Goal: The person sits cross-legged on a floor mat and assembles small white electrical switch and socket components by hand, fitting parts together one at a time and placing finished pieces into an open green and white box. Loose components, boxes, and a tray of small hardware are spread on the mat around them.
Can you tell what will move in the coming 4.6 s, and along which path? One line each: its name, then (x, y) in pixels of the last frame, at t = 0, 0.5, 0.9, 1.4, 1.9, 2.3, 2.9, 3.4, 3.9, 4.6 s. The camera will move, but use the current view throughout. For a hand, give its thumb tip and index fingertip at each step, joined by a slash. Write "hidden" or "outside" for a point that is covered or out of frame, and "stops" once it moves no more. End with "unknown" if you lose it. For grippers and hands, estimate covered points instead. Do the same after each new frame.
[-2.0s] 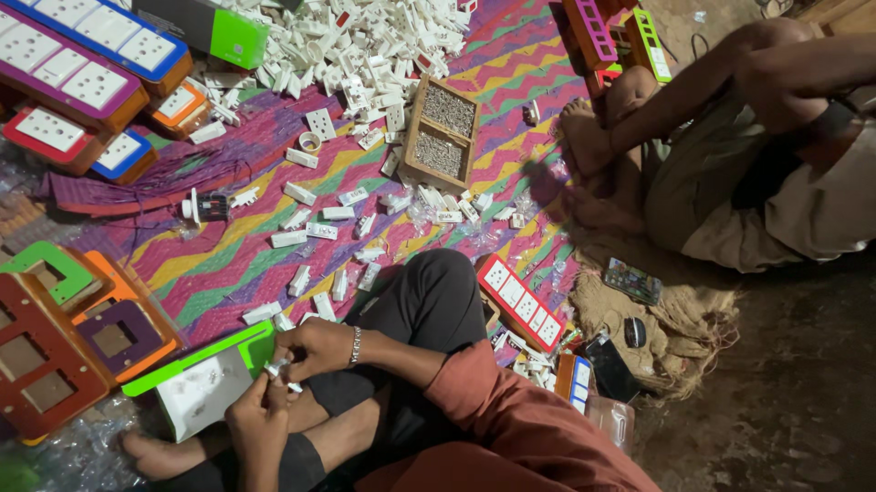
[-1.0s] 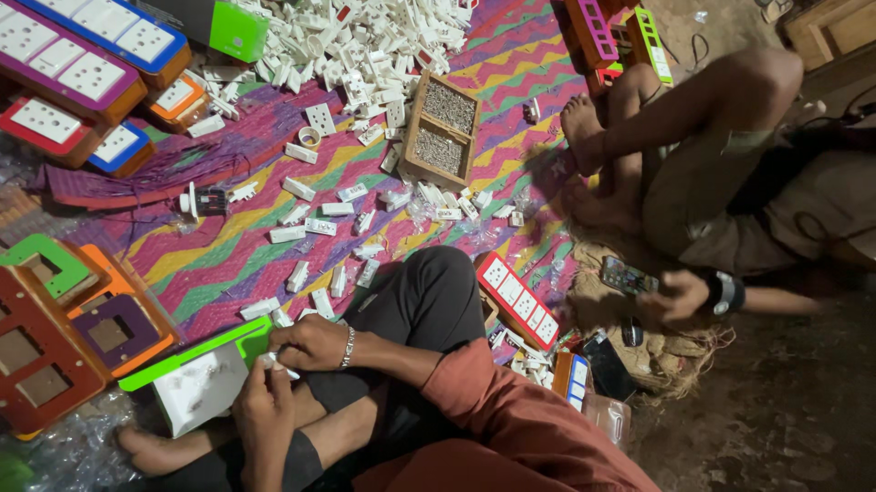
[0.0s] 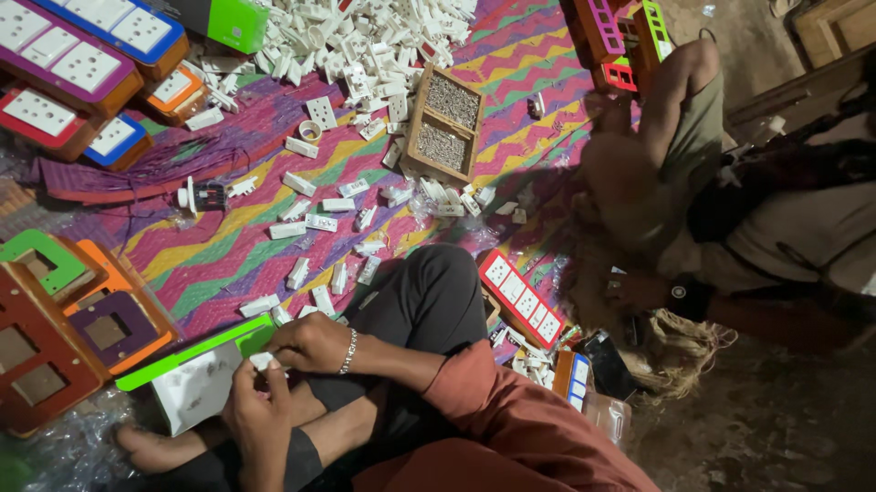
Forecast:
white switch module: (263, 362) (200, 389) (192, 401) (340, 284) (326, 255) stops
white switch module: hidden hidden hidden (306, 321) (318, 319) (314, 324) (300, 336) (293, 348) (270, 357) (270, 360)
left hand: (276, 365)/(261, 358) (196, 397)/(185, 384) (192, 407)/(183, 395) (280, 358)/(291, 344) (271, 359)/(278, 347) (307, 352)/(299, 342) (297, 354)/(305, 346) (305, 361)/(289, 351) (280, 371)/(262, 357) (281, 371)/(267, 364)
right hand: (269, 360)/(257, 348) (345, 274)/(333, 255) (300, 343)/(275, 337) (336, 305)/(328, 275) (319, 324)/(305, 307) (333, 307)/(315, 297) (317, 338)/(293, 315) (306, 356)/(278, 332) (268, 369)/(240, 343) (259, 363)/(247, 341)

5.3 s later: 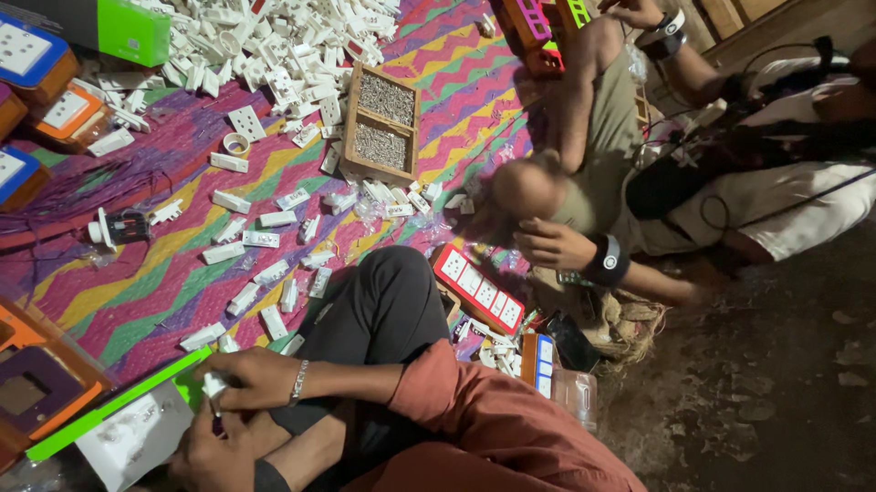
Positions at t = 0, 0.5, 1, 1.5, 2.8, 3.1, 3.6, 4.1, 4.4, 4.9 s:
white switch module: (215, 387) (209, 390) (215, 386) (208, 383) (199, 403) (189, 411) (190, 409) (182, 418) (191, 413) (183, 424)
left hand: (228, 400)/(216, 397) (222, 403)/(203, 398) (233, 399)/(222, 392) (220, 398)/(203, 390) (211, 402)/(184, 383) (208, 405)/(185, 386) (198, 408)/(185, 390) (185, 416)/(171, 403) (187, 415)/(180, 401) (174, 426)/(178, 407)
right hand: (203, 407)/(179, 378) (203, 400)/(165, 372) (204, 393)/(174, 384) (202, 388)/(182, 357) (202, 401)/(196, 394) (202, 403)/(195, 393) (206, 404)/(203, 392) (208, 426)/(182, 409) (199, 432)/(183, 414) (205, 439)/(200, 438)

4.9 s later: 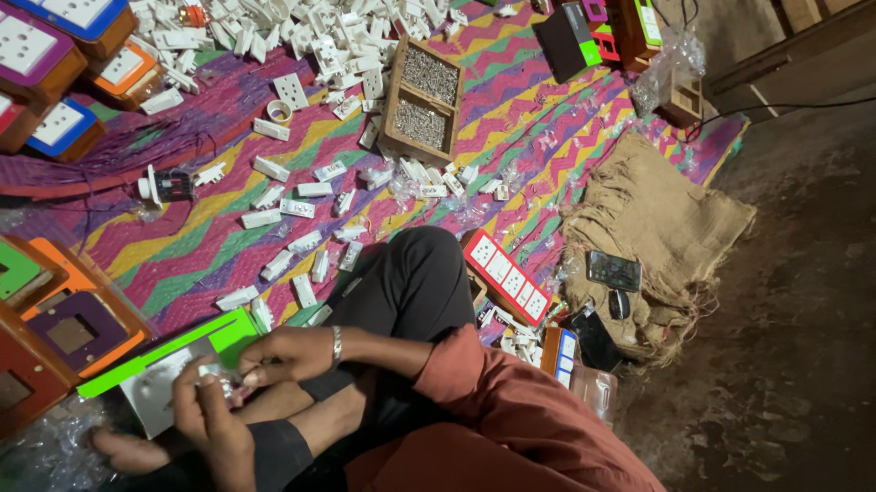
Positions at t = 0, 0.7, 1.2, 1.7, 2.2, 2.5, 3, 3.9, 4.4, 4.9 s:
white switch module: (215, 379) (149, 412) (273, 351) hidden hidden hidden hidden hidden hidden hidden
white switch module: (261, 314) hidden hidden hidden (260, 308) (269, 314) (248, 349) (237, 360) (241, 359) (244, 353)
left hand: (206, 379)/(210, 362) (166, 402)/(118, 412) (250, 359)/(246, 323) (249, 355)/(257, 332) (264, 348)/(254, 334) (292, 345)/(254, 323) (280, 352)/(252, 316) (268, 368)/(237, 331) (258, 373)/(233, 340) (253, 371)/(233, 338)
right hand: (235, 395)/(230, 393) (288, 369)/(278, 360) (291, 381)/(254, 333) (320, 286)/(308, 251) (279, 312)/(270, 287) (292, 277)/(297, 310) (283, 316)/(302, 343) (237, 348)/(248, 367) (230, 368)/(227, 367) (227, 371)/(226, 354)

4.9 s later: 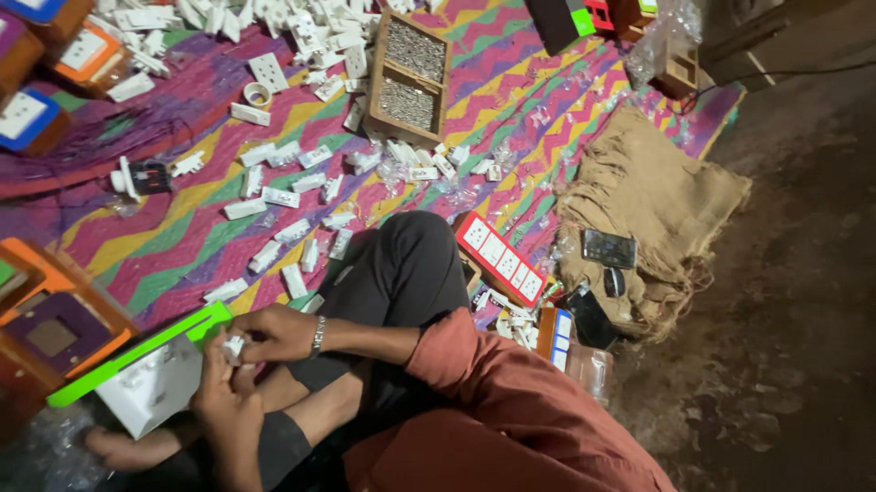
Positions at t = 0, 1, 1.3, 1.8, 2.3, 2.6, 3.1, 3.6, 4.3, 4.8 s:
white switch module: (234, 348) (240, 347) (243, 344) (245, 342) (257, 341) (250, 340) (251, 342) (222, 366) hidden hidden
white switch module: (293, 280) (293, 280) (293, 280) (293, 280) (293, 280) (293, 280) (293, 280) (293, 280) (294, 271) (260, 317)
left hand: (247, 364)/(224, 332) (244, 351)/(224, 337) (251, 348)/(230, 330) (249, 348)/(229, 328) (252, 350)/(239, 330) (247, 343)/(230, 326) (245, 351)/(227, 334) (231, 374)/(206, 356) (268, 342)/(259, 327) (276, 335)/(243, 318)
right hand: (219, 366)/(217, 349) (266, 357)/(245, 340) (262, 353)/(249, 333) (264, 346)/(249, 335) (273, 331)/(259, 329) (273, 328)/(255, 330) (280, 326)/(264, 328) (280, 361)/(246, 338) (314, 297)/(291, 264) (304, 305)/(274, 293)

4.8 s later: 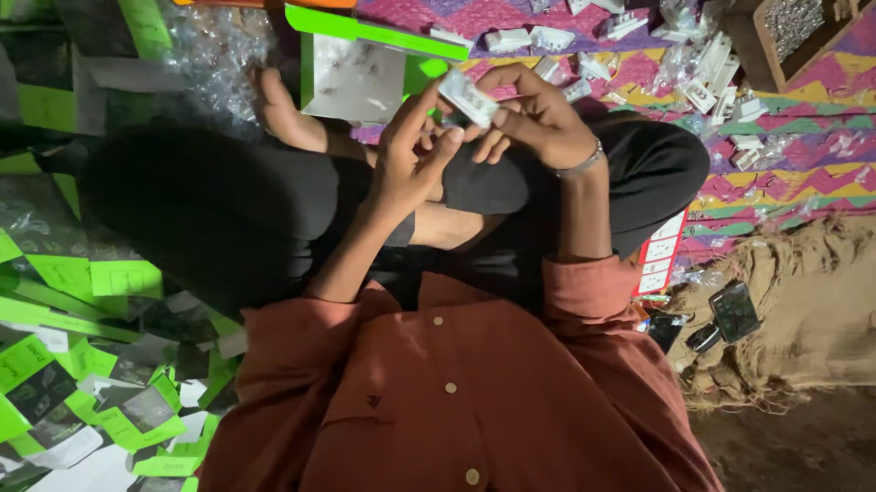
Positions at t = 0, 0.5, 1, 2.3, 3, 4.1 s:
white switch module: (468, 100) (442, 103) (451, 129) (431, 112) (426, 102) (453, 115)
left hand: (454, 127)/(440, 83) (443, 119)/(438, 80) (449, 135)/(451, 109) (438, 128)/(430, 95) (426, 113)/(419, 76) (447, 120)/(448, 91)
right hand: (497, 122)/(484, 86) (448, 131)/(441, 106) (454, 133)/(451, 138) (438, 138)/(439, 118) (440, 120)/(435, 97) (486, 76)/(480, 96)

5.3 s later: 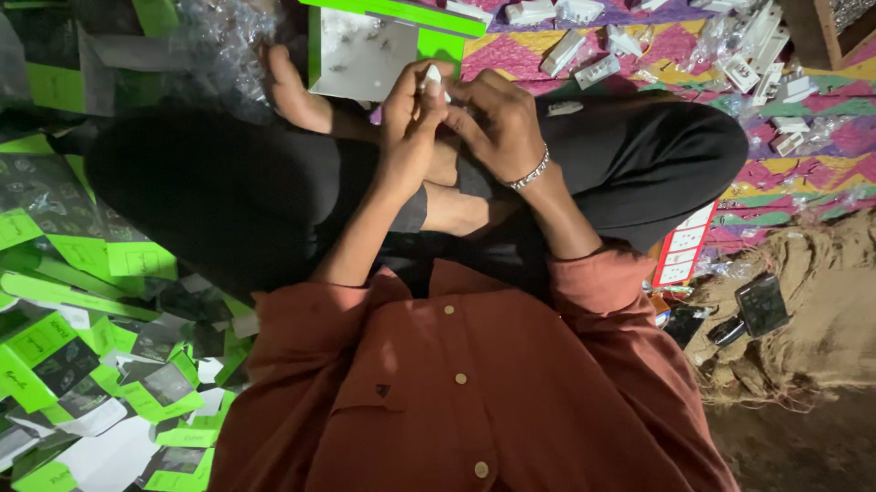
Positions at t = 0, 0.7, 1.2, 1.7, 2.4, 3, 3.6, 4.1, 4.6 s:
white switch module: (434, 85) (435, 107) (414, 94) (398, 95) (400, 92) (462, 131) (445, 120) hidden hidden
clear plastic wrapper: hidden (472, 85) (445, 116) (442, 117) (447, 113) (501, 111) (472, 133) hidden hidden
left hand: (435, 82)/(449, 69) (421, 80)/(446, 84) (442, 86)/(438, 81) (426, 78)/(422, 74) (429, 83)/(427, 75) (483, 137)/(476, 122) (441, 98)/(463, 99) outside (503, 38)/outside
right hand: (443, 115)/(449, 86) (511, 80)/(515, 78) (453, 115)/(457, 88) (439, 143)/(439, 102) (457, 125)/(464, 111) (474, 107)/(478, 81) (485, 145)/(477, 123) (480, 142)/(482, 122) (583, 92)/(575, 78)

